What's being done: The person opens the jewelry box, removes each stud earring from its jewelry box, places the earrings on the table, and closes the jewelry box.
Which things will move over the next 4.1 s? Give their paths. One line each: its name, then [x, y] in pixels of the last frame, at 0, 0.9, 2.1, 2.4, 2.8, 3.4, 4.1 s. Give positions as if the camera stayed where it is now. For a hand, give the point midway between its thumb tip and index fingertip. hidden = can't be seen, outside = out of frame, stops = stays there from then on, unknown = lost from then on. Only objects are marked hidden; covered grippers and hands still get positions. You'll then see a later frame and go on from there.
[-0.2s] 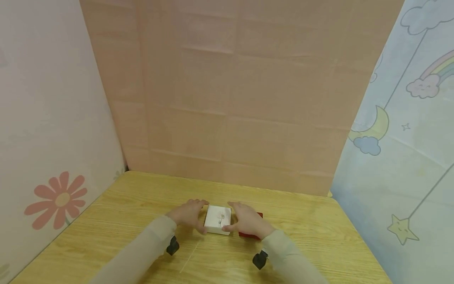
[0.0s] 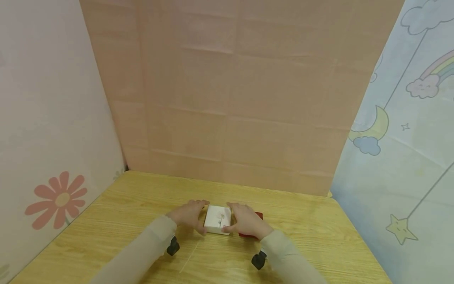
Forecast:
white jewelry box lid with flower print: [218, 219] [218, 219] [218, 219] [218, 219] [217, 218] [216, 215] [223, 205]
left hand: [211, 221] [212, 221] [210, 225] [210, 225] [210, 226] [212, 225] [221, 210]

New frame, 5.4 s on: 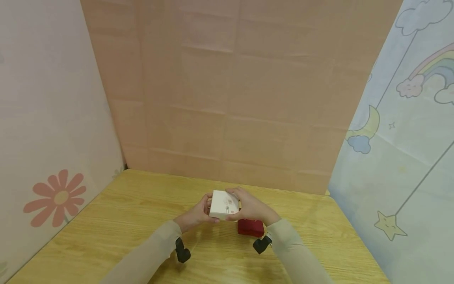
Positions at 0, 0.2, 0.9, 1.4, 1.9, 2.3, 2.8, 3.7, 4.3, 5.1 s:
white jewelry box lid with flower print: [224, 204] [224, 203] [223, 204] [222, 204] [222, 203] [222, 202] [231, 194] [280, 210] [279, 224] [279, 226]
right hand: [229, 206] [229, 207] [227, 208] [226, 207] [226, 207] [226, 205] [235, 198] [285, 215] [285, 227] [284, 224]

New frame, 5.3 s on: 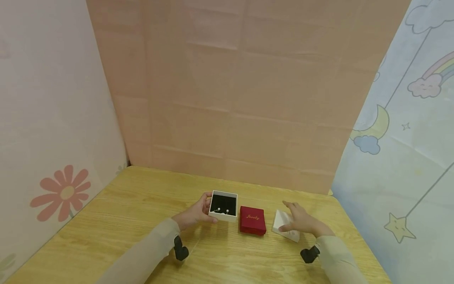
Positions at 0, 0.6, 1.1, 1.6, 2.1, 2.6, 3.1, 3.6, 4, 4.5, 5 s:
white jewelry box base with black insert: [223, 205] [222, 213] [221, 220] [222, 220] [221, 222] stops
left hand: [220, 210] [218, 217] [216, 223] [217, 223] [216, 228] [216, 227] stops
right hand: [285, 219] [274, 212] stops

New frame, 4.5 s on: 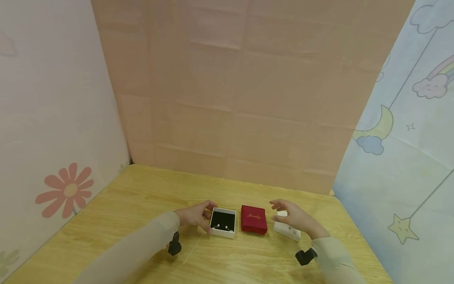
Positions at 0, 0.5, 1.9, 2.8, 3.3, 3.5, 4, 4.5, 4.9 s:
pearl stud earring: [226, 227] [226, 227] hidden hidden [229, 221] [233, 218] [251, 227] [259, 246] [258, 253]
right hand: [274, 212] [254, 212] [229, 231] [229, 230] [230, 221] [235, 217] [251, 225] [259, 245] [257, 251]

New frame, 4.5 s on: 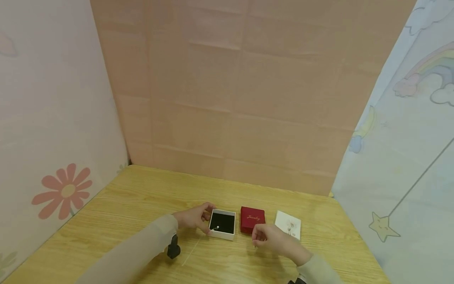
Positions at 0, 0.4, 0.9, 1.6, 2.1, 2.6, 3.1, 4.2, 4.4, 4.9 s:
right hand: [256, 247] [253, 253] [252, 254] [252, 255] [252, 256] [252, 255] [253, 251] [234, 226] [229, 223] [222, 222]

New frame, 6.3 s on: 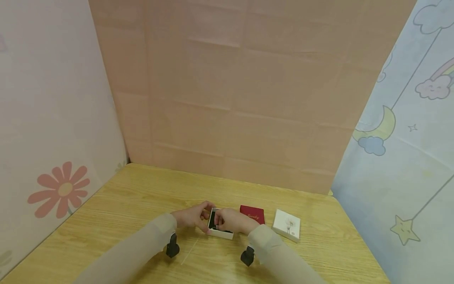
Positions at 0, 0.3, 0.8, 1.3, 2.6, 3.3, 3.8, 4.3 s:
pearl stud earring: [215, 227] [215, 228] [213, 227] [220, 221] [249, 246] stops
right hand: [219, 230] [219, 230] [220, 228] [226, 222] [255, 248] [258, 252] stops

